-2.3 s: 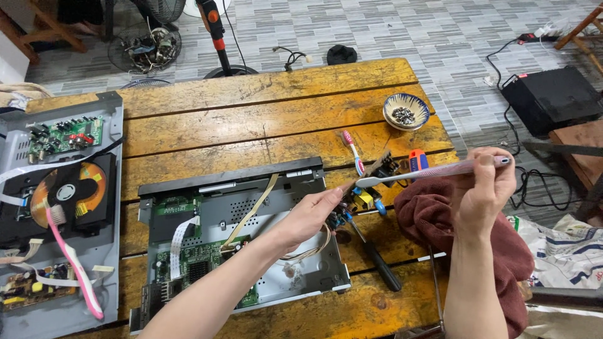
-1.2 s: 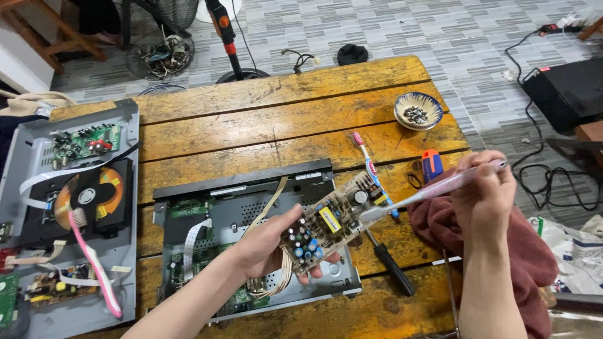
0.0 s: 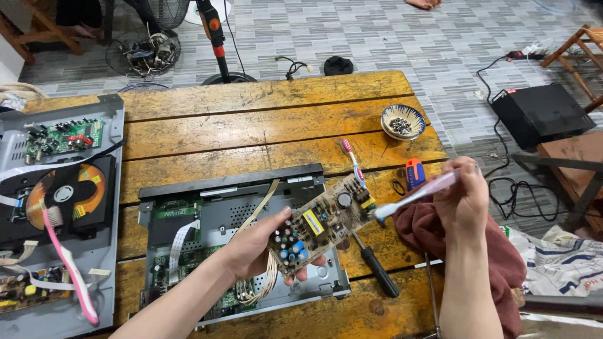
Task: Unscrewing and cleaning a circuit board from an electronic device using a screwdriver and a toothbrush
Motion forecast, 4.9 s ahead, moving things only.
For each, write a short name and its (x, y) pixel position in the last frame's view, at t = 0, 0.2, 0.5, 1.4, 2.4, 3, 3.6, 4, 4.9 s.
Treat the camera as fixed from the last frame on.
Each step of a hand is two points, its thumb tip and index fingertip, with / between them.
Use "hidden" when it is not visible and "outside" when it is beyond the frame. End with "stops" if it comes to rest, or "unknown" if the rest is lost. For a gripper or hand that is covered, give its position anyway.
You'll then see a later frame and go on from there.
pale pink and grey toothbrush: (422, 193) (423, 197) (419, 198) (423, 172) (393, 175) (383, 174) stops
black-handled screwdriver: (372, 261) (372, 261) (372, 261) (372, 261) (372, 261) (373, 240) (434, 190) (432, 198) (425, 199)
left hand: (292, 209)/(323, 234) (296, 215)/(321, 239) (298, 220)/(320, 244) (303, 223)/(317, 247) (307, 217)/(324, 238) (293, 203)/(308, 229) (294, 207)/(314, 232) (298, 212)/(314, 230) (300, 215)/(313, 233)
right hand: (465, 167)/(459, 168) (459, 168)/(452, 168) (452, 168)/(444, 166) (468, 162)/(462, 166) (406, 186)/(416, 185) (365, 250)/(378, 245) (429, 201)/(433, 176) (439, 209)/(451, 193) (443, 190)/(441, 187)

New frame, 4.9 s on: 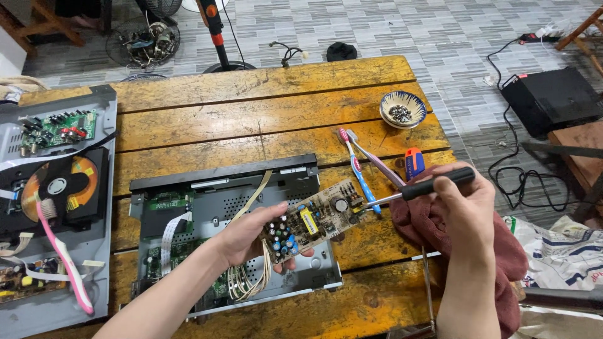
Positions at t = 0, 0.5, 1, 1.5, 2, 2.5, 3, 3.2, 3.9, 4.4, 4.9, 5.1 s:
brown power supply circuit board: (314, 218) (316, 220) (316, 227) (317, 229) (312, 223) (305, 212) (304, 203) (309, 199) (316, 200) (319, 209) (322, 220) (311, 208)
black-handled screwdriver: (421, 189) (423, 190) (427, 189) (430, 193) (428, 187) (433, 196) (415, 197) (410, 188) (414, 181) (431, 185) (432, 189) (435, 188)
left hand: (291, 206)/(306, 224) (291, 208)/(305, 219) (293, 215)/(311, 235) (289, 222)/(304, 225) (290, 209)/(308, 227) (284, 198)/(299, 217) (281, 195)/(306, 212) (284, 198)/(309, 206) (290, 216)/(304, 198) (293, 211)/(318, 218) (296, 213)/(319, 229) (283, 200)/(313, 211)
right hand: (440, 180)/(438, 177) (443, 179)/(441, 174) (452, 182)/(443, 171) (455, 189)/(444, 174) (446, 188)/(445, 174) (451, 201)/(450, 187) (420, 209)/(431, 201) (417, 198)/(421, 185) (431, 190)/(426, 174) (456, 191)/(449, 174) (458, 192)/(449, 176) (464, 188)/(455, 175)

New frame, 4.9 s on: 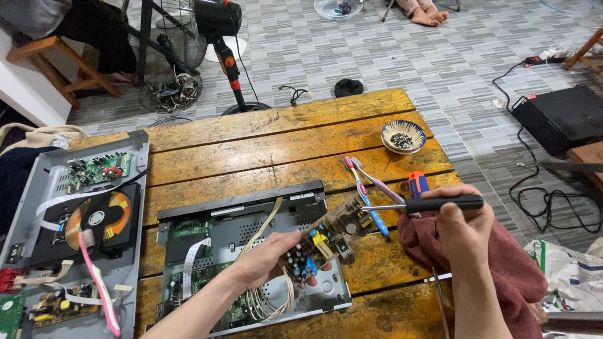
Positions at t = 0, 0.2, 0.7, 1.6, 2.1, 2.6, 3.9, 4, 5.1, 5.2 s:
brown power supply circuit board: (326, 240) (316, 229) (311, 227) (316, 243) (316, 244) (315, 249) (309, 217) (308, 217) (305, 210) (305, 210)
black-handled screwdriver: (423, 205) (427, 205) (419, 204) (423, 217) (419, 216) (417, 216) (393, 211) (390, 212) (374, 232) (371, 230)
left hand: (302, 233)/(324, 249) (290, 222)/(318, 232) (283, 217)/(314, 231) (289, 230)/(315, 247) (295, 232)/(308, 260) (292, 237)/(315, 259) (282, 213)/(314, 224) (282, 213)/(314, 223) (274, 208)/(310, 218) (275, 208)/(309, 217)
right hand: (448, 207)/(441, 194) (455, 203)/(447, 193) (443, 205)/(439, 193) (449, 214)/(441, 201) (435, 209)/(435, 202) (439, 210)/(431, 197) (409, 210)/(413, 201) (405, 213)/(408, 202) (389, 238)/(387, 225) (386, 238)/(384, 224)

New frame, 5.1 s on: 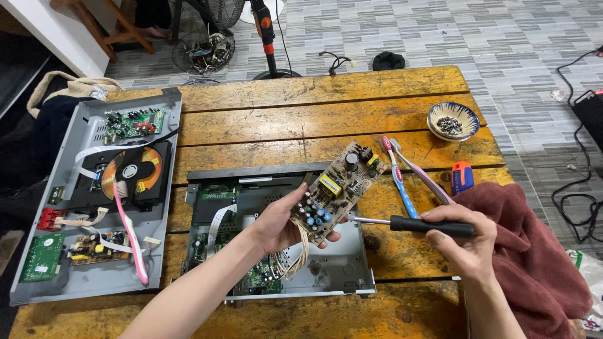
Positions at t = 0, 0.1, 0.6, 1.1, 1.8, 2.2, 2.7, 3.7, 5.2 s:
black-handled screwdriver: (411, 224) (408, 222) (398, 233) (403, 222) (385, 226) (389, 226) (382, 229) (438, 207) (370, 234)
blue, white and pink toothbrush: (399, 179) (399, 179) (399, 179) (399, 179) (399, 179) (399, 179) (399, 179) (399, 179) (436, 193)
left hand: (306, 184)/(341, 200) (306, 184)/(340, 198) (308, 184)/(339, 192) (314, 195)/(340, 193) (318, 198)/(341, 194) (318, 197)/(340, 189) (317, 198)/(334, 186) (316, 200)/(328, 180) (322, 194)/(341, 188)
right hand: (428, 232)/(427, 219) (424, 232)/(424, 217) (413, 238)/(411, 225) (418, 235)/(416, 219) (398, 243)/(396, 226) (402, 240)/(400, 226) (388, 247)/(391, 233) (442, 216)/(446, 205) (449, 192)/(441, 213)

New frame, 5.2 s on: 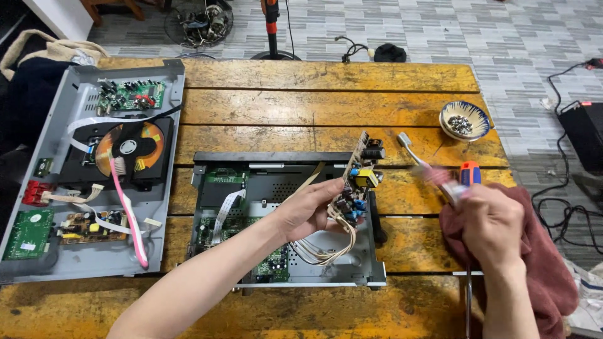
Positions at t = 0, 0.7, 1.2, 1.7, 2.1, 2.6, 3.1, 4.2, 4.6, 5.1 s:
brown power supply circuit board: (357, 182) (361, 179) (362, 180) (366, 184) (364, 182) (363, 181) (365, 182) (354, 170) stops
blue, white and pink toothbrush: (457, 191) (414, 197) (411, 197) (408, 207) (409, 208) (422, 197) (423, 198) (415, 196) stops
left hand: (341, 185)/(358, 180) (344, 189)/(354, 174) (345, 193)/(354, 175) (346, 199)/(352, 179) (354, 202)/(360, 183) (348, 205)/(355, 192) (351, 204)/(360, 194) (333, 188)/(344, 176) (337, 187)/(347, 171) (335, 175)/(353, 177)
right hand: (472, 191)/(459, 212) (431, 173)/(440, 196) (426, 170)/(434, 191) (420, 181)/(432, 200) (426, 181)/(438, 206) (436, 171)/(444, 199) (440, 174)/(444, 204) (434, 173)/(439, 196) (433, 178)/(433, 202) (431, 174)/(434, 198)

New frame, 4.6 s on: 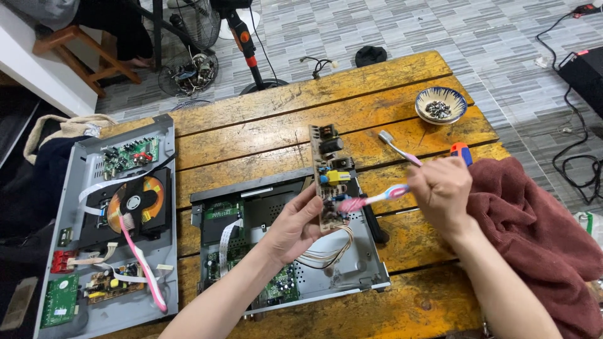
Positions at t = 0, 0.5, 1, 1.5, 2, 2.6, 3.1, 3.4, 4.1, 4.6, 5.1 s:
brown power supply circuit board: (331, 177) (328, 176) (327, 177) (330, 179) (334, 180) (344, 183) (343, 184) (342, 182) (343, 184) stops
blue, white and pink toothbrush: (397, 191) (395, 190) (395, 187) (399, 188) (395, 203) (395, 194) (411, 185) (411, 189) (395, 191) stops
left hand: (319, 198)/(327, 181) (311, 188)/(331, 186) (302, 179)/(334, 183) (307, 183)/(339, 187) (310, 185)/(341, 188) (321, 203)/(337, 190) (322, 198)/(347, 191) (320, 204)/(334, 188) (325, 200)/(342, 183) (326, 203)/(345, 190) (325, 202)/(344, 188)
right hand: (409, 169)/(417, 192) (406, 166)/(417, 188) (404, 164)/(420, 187) (408, 165)/(422, 187) (406, 175)/(420, 193) (406, 170)/(421, 191) (422, 160)/(434, 178) (422, 164)/(430, 187) (402, 169)/(418, 190) (404, 171)/(417, 193) (401, 172)/(414, 192)

